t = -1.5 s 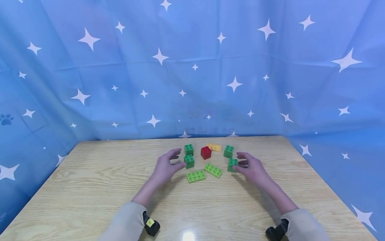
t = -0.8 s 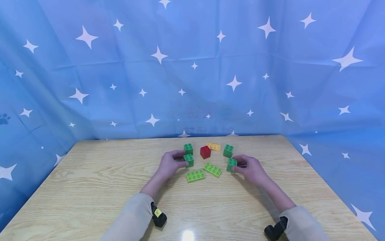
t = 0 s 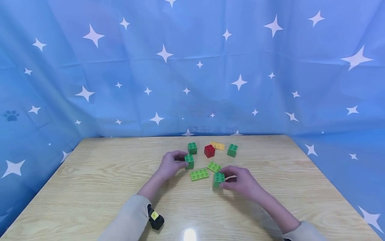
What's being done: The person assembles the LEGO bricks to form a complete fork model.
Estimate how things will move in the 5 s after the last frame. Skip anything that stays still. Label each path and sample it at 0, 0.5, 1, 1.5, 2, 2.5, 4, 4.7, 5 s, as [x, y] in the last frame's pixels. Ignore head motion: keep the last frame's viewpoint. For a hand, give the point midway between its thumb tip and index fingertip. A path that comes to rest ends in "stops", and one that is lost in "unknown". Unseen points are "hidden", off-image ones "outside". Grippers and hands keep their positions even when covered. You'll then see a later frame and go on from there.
green square brick: [218, 179] [203, 190] [197, 190] [197, 191] stops
green square brick: [189, 161] [182, 166] [184, 176] [191, 181] [194, 182] stops
left hand: [193, 159] [185, 164] [187, 174] [194, 180] [197, 181] [198, 181] [200, 181] [199, 182] [197, 186]
right hand: [224, 179] [207, 190] [201, 188] [201, 188] [200, 190] [200, 190] [199, 191] [200, 190] [202, 186]

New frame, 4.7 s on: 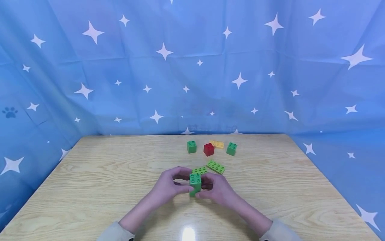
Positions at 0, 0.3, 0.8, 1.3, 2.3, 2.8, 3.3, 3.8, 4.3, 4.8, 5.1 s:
green square brick: [195, 191] [195, 191] [181, 185] [160, 173] [156, 172] stops
green square brick: [196, 181] [196, 180] [181, 174] [160, 162] [155, 162] stops
lime green flat plate: [200, 171] [200, 171] [200, 171] [200, 171] [200, 171] [200, 171] [200, 172] [198, 172] [194, 177] stops
lime green flat plate: [216, 167] [216, 167] [216, 167] [216, 167] [216, 167] [216, 167] [217, 166] [217, 168] [217, 176] [215, 179] [213, 179]
left hand: [198, 180] [197, 184] [183, 176] [162, 164] [154, 158] [193, 168] [201, 170] [200, 173] [196, 178] stops
right hand: [200, 188] [202, 184] [187, 177] [166, 164] [196, 158] [222, 164] [223, 166] [224, 169] [223, 176] [221, 180] [220, 180]

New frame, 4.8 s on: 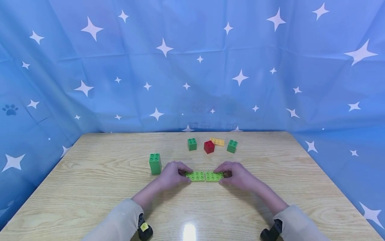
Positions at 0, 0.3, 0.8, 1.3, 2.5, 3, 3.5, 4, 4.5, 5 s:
green square brick: [232, 147] [232, 147] [232, 147] [232, 147] [232, 146] [230, 152] [223, 165] [222, 172] stops
right hand: [221, 178] [220, 178] [220, 178] [219, 177] [237, 143] [236, 149] [230, 163] [227, 170] stops

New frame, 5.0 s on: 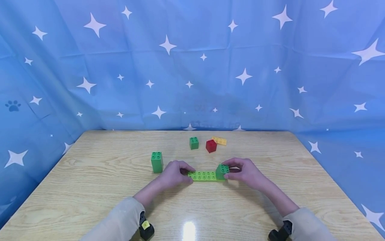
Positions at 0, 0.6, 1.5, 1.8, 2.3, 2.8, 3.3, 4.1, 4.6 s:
right hand: [228, 170] [227, 170] [226, 172] [226, 173] [225, 173] [225, 151] [218, 142] [215, 146] [219, 147]

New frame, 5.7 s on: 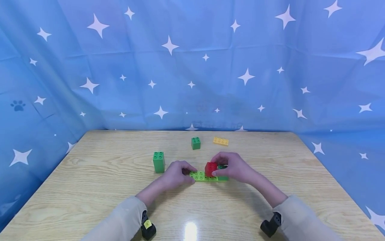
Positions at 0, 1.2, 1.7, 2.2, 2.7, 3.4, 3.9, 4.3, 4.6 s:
left hand: [200, 177] [200, 177] [200, 177] [200, 177] [200, 176] [200, 176] [199, 150] [200, 139] [200, 138]

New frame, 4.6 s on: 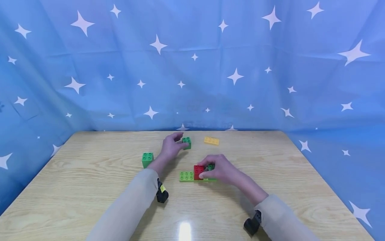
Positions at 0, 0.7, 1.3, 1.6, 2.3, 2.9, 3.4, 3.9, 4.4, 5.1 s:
green square brick: [186, 143] [187, 146] [187, 154] [183, 161] [178, 172] [182, 173] stops
left hand: [191, 138] [193, 142] [192, 151] [188, 157] [184, 169] [187, 170] [188, 169] stops
right hand: [203, 172] [203, 171] [203, 171] [203, 171] [204, 171] [203, 171] [203, 171] [203, 172] [203, 172] [222, 139]

